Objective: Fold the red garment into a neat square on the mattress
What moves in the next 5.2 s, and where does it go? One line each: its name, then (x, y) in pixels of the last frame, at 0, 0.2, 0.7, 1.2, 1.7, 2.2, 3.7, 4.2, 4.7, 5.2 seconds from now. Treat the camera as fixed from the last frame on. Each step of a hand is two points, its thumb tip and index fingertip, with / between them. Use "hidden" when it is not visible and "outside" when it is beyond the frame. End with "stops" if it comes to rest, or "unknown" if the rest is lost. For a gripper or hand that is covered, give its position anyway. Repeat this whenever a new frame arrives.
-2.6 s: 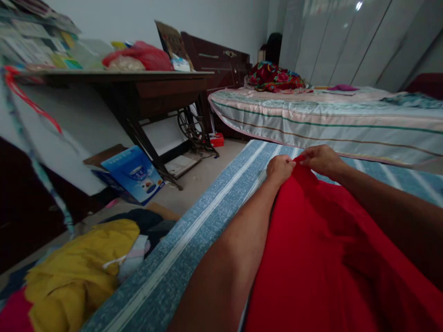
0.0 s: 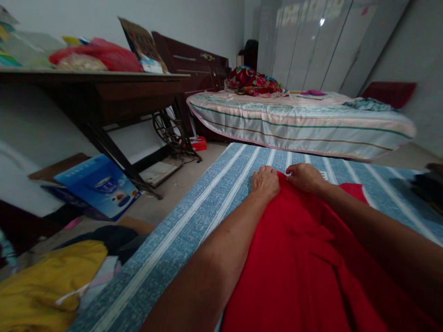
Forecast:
red garment: (311, 254) (310, 253) (307, 252) (305, 251) (307, 249) (306, 248) (305, 261) (322, 311) outside outside
right hand: (289, 177)/(286, 174) (286, 183)/(283, 182) (280, 203)/(283, 187) (291, 222)/(296, 198) (290, 220)/(295, 196) (290, 219)/(295, 195) (290, 220)/(295, 197) (297, 229)/(304, 201) outside/(329, 299) unknown

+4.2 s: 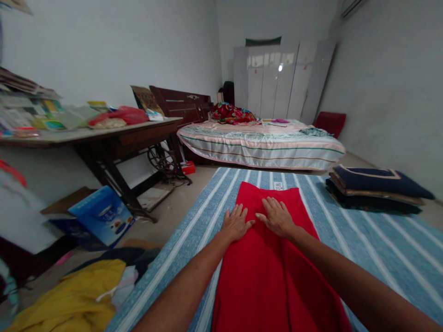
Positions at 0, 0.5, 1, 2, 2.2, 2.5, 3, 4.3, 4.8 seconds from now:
red garment: (273, 255) (273, 267) (273, 272) (275, 283) (276, 285) (276, 285) (277, 284) (285, 294) (283, 292)
left hand: (254, 222)/(247, 211) (254, 236)/(242, 221) (257, 245)/(243, 227) (258, 267)/(246, 245) (258, 266)/(247, 244) (262, 265)/(249, 244) (262, 265)/(247, 242) outside outside
right hand: (258, 215)/(264, 202) (271, 260)/(270, 241) outside/(324, 320) outside outside outside outside outside outside

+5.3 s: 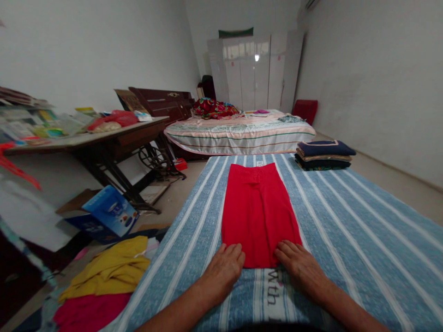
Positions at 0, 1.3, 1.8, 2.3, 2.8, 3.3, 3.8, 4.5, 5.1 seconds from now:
red garment: (258, 214) (257, 210) (257, 210) (258, 212) (257, 210) (262, 224) (261, 229) (261, 217) (261, 217)
left hand: (230, 272)/(245, 257) (239, 266)/(246, 253) (235, 257)/(243, 254) (235, 254)/(246, 249) (234, 250)/(244, 245) (233, 263)/(248, 254) (228, 279)/(235, 288) (238, 216)/(236, 215) (238, 215)/(237, 211)
right hand: (287, 260)/(274, 254) (283, 245)/(277, 250) (287, 251)/(275, 249) (291, 256)/(277, 249) (293, 251)/(277, 244) (317, 262)/(294, 256) (308, 274)/(305, 286) (281, 212)/(284, 213) (279, 210)/(279, 209)

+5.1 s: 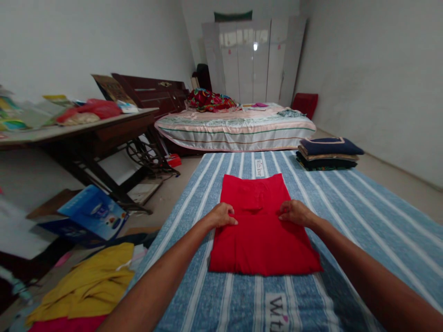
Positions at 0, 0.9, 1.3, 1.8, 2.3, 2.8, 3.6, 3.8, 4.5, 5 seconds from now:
left hand: (236, 224)/(234, 219) (233, 223)/(232, 217) (233, 223)/(230, 216) (250, 238)/(250, 226) (290, 247)/(287, 232) (301, 243)/(297, 227) (302, 244)/(309, 244) unknown
right hand: (282, 218)/(281, 216) (280, 217)/(280, 214) (281, 211)/(284, 209) (298, 220)/(295, 219) (323, 248)/(323, 256) (315, 263)/(320, 270) (310, 259)/(306, 258) (308, 263)/(308, 266) (309, 258)/(306, 258) (311, 259)/(311, 270)

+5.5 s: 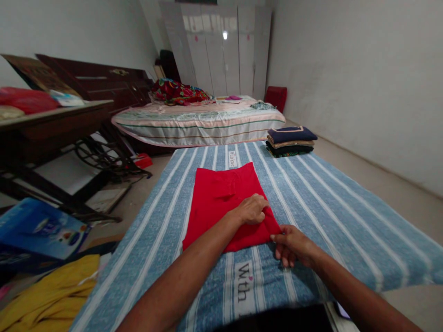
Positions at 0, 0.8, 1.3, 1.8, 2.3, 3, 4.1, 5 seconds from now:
red garment: (227, 207) (229, 210) (231, 211) (231, 216) (231, 217) (231, 214) (239, 228) (238, 228)
left hand: (259, 213)/(266, 212) (244, 209)/(245, 203) (242, 205)/(237, 205) (239, 270)/(232, 279) (249, 278)/(240, 285) (250, 269)/(252, 275) (233, 222)/(219, 219) (215, 222)/(216, 225)
right hand: (270, 237)/(268, 237) (270, 236)/(265, 235) (270, 237)/(265, 235) (273, 245)/(266, 233) (269, 244)/(264, 237) (266, 279)/(259, 256) (278, 311)/(270, 316) (280, 305)/(272, 310)

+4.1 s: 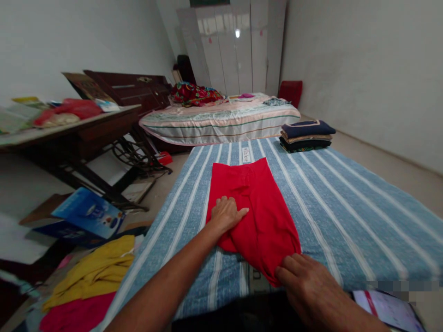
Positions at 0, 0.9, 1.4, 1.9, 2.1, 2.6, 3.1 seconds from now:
red garment: (253, 214) (252, 214) (251, 239) (250, 238) stops
left hand: (247, 209)/(234, 207) (230, 209)/(231, 211) unknown
right hand: (289, 286)/(281, 290) (291, 282)/(283, 286) (302, 298)/(295, 307) (299, 304)/(296, 313) stops

